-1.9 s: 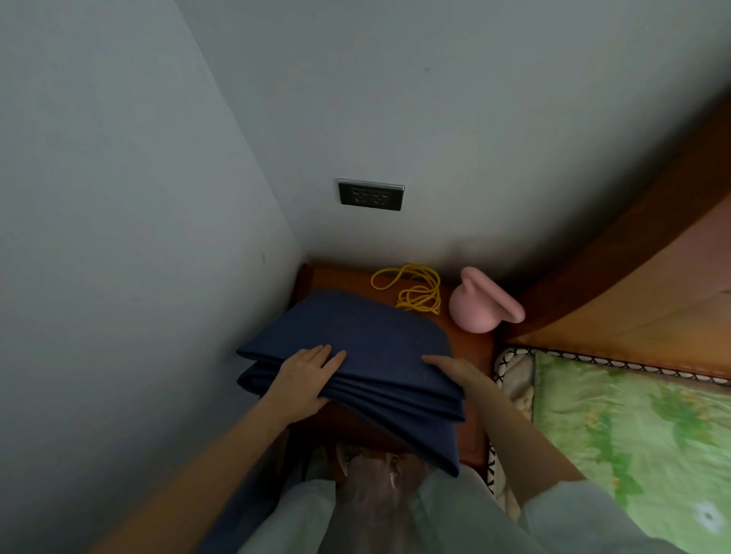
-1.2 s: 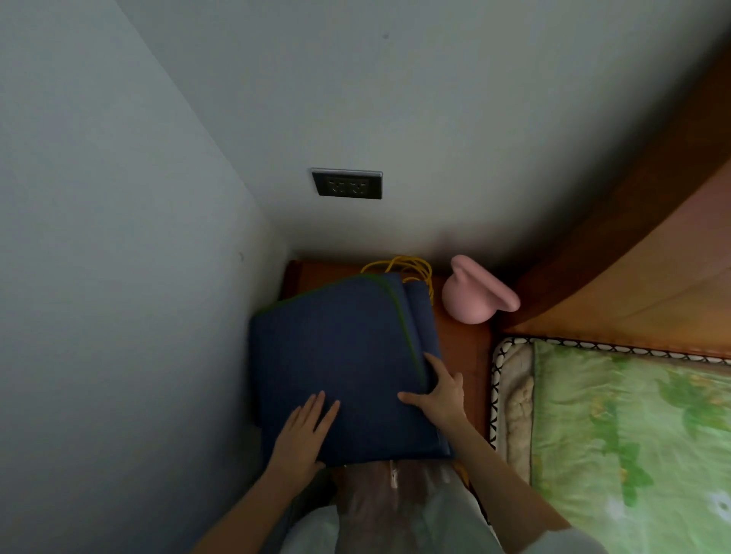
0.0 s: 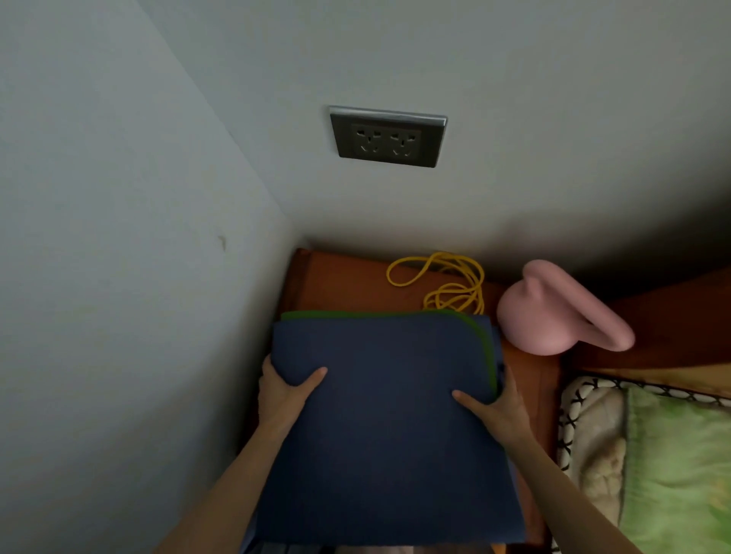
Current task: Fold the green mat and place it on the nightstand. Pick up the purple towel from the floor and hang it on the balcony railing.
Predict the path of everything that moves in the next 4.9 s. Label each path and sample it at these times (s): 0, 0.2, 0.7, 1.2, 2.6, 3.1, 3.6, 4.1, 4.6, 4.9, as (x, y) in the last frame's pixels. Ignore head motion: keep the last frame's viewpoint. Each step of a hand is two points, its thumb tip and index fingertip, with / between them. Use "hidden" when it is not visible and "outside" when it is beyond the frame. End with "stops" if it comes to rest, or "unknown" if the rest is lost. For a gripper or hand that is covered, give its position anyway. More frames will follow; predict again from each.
folded blue mat with green edge: (388, 423) (400, 414) (399, 413) (393, 402) outside outside outside hidden hidden hidden
left hand: (332, 369)/(282, 347) (345, 348)/(288, 316) (345, 344)/(308, 305) (348, 329)/(316, 289) unknown
right hand: (450, 392)/(499, 364) (464, 389)/(499, 369) (469, 385)/(494, 370) (464, 374)/(498, 363) unknown

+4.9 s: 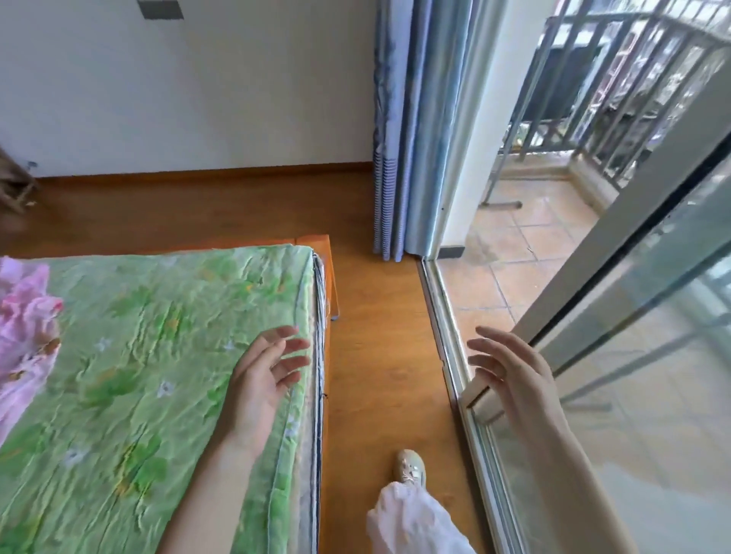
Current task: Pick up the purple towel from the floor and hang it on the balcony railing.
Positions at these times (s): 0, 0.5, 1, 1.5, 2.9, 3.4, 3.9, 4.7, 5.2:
left hand: (285, 344)/(301, 332) (329, 162)/(344, 155) (294, 86)/(305, 78) (283, 57)/(291, 54) (151, 42)/(154, 39) (99, 29)/(101, 26) (47, 35)/(48, 30) outside outside
right hand: (478, 340)/(471, 329) (457, 166)/(451, 158) (394, 96)/(389, 90) (358, 59)/(352, 54) (190, 21)/(185, 20) (143, 8)/(137, 8) (84, 14)/(78, 14) outside outside

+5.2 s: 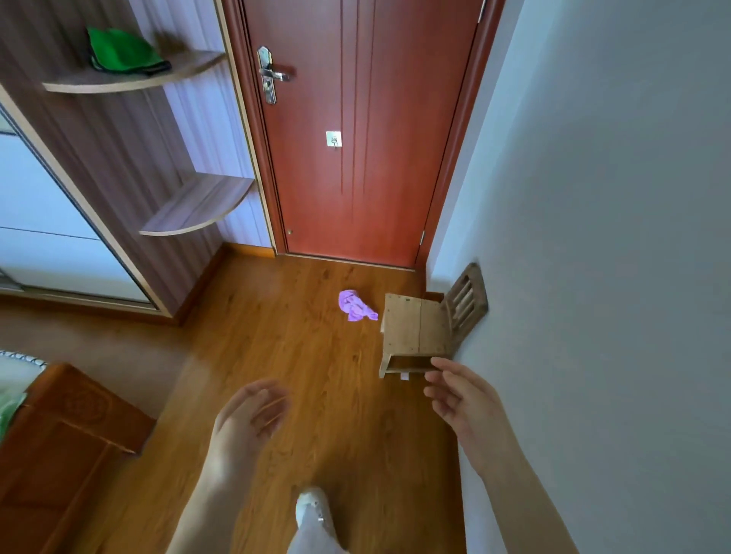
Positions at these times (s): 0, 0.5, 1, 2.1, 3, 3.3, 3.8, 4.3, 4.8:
purple towel: (356, 306) (356, 306) (356, 306) (356, 306) (349, 299) (347, 291) (320, 223) (283, 142) (252, 162)
left hand: (264, 389)/(280, 381) (274, 238)/(286, 233) (280, 223)/(289, 217) (329, 275)/(332, 271) (337, 305)/(342, 304) (337, 286)/(337, 285) (311, 222)/(312, 218) (269, 143)/(261, 137) (210, 186)/(198, 190)
right hand: (444, 371)/(429, 364) (385, 235)/(376, 231) (377, 205)/(368, 203) (366, 268)/(364, 266) (357, 301)/(357, 300) (350, 284)/(347, 284) (321, 217)/(317, 215) (277, 123)/(277, 121) (232, 145)/(233, 145)

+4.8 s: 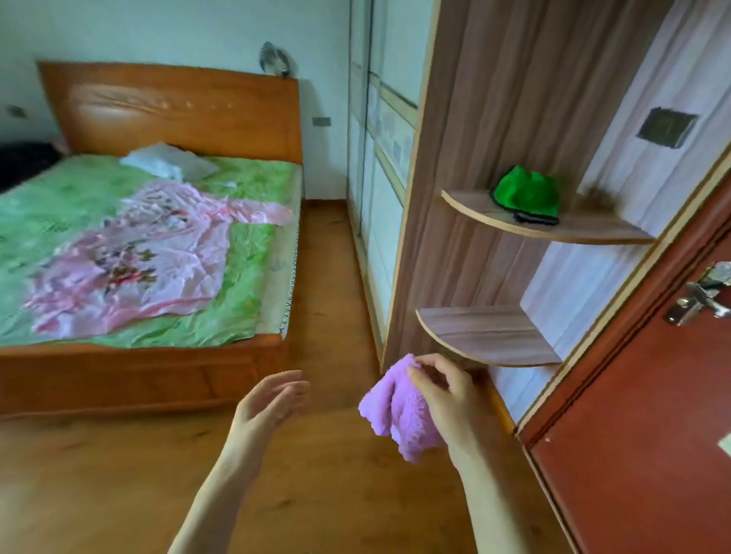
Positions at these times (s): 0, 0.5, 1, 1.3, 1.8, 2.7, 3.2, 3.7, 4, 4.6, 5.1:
purple towel: (402, 408) (162, 526) outside outside outside outside outside outside outside outside outside
left hand: (307, 389)/(308, 375) outside outside outside outside outside outside outside outside outside outside
right hand: (408, 367)/(404, 370) (164, 469)/(151, 479) outside outside outside outside outside outside outside outside outside

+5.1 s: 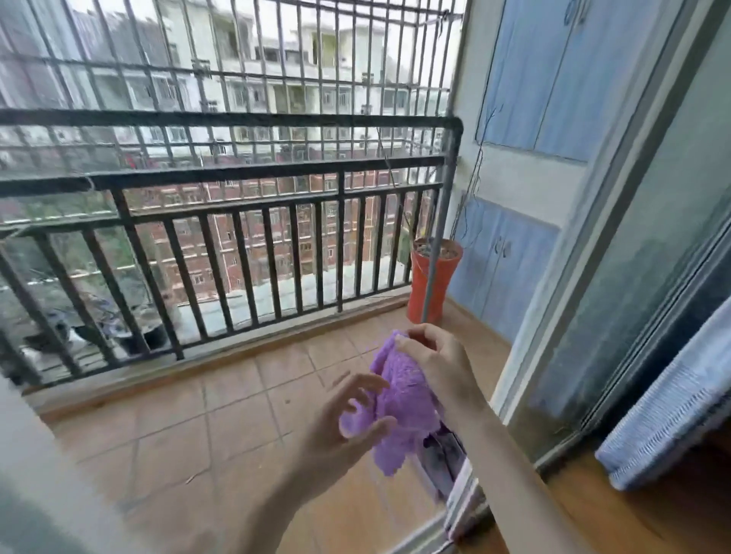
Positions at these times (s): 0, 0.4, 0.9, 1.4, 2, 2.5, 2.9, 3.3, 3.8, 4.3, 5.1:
purple towel: (396, 406) (336, 282) (319, 215) (350, 159) (335, 123) (359, 103) (337, 94) (322, 89) (313, 151) stops
left hand: (398, 422)/(395, 395) (330, 278)/(334, 264) (313, 186)/(319, 184) (330, 113)/(337, 115) (320, 106)/(317, 95) (268, 77)/(274, 82) (251, 44)/(259, 39) (234, 17)/(234, 22) (252, 106)/(245, 109) (250, 96)/(250, 98) (250, 151)/(250, 139)
right hand: (394, 337)/(392, 343) (336, 240)/(335, 241) (320, 169)/(310, 177) (339, 141)/(328, 117) (340, 77)/(336, 77) (375, 29)/(370, 29) (370, 41)/(375, 44) (358, 20)/(361, 29) (344, 115)/(355, 117) (349, 109)/(355, 113) (374, 139)/(375, 140)

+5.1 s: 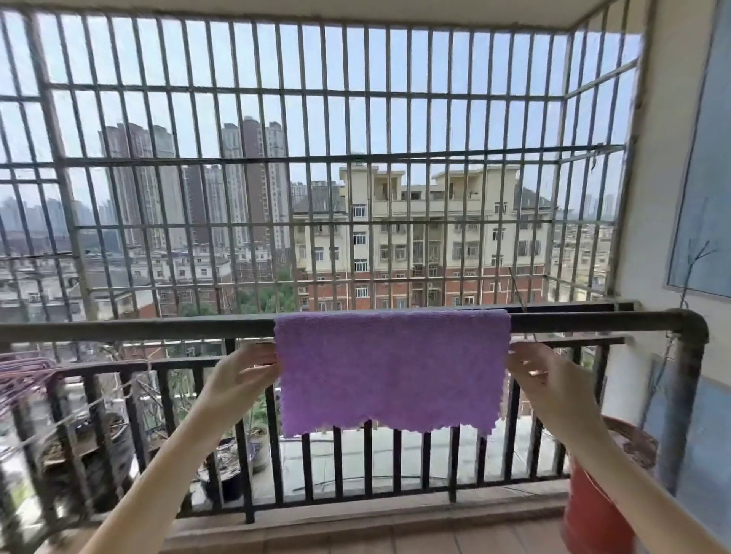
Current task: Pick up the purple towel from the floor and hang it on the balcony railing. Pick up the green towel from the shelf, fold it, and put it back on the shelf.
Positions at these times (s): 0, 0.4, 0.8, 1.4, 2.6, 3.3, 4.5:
left hand: (282, 370)/(285, 351) (286, 338)/(283, 331) (276, 311)/(274, 310) (266, 339)/(261, 339) (281, 432)/(280, 420) outside unknown
right hand: (500, 352)/(503, 349) (500, 337)/(502, 334) (519, 293)/(516, 289) (522, 329)/(528, 334) (496, 427)/(503, 413) outside unknown

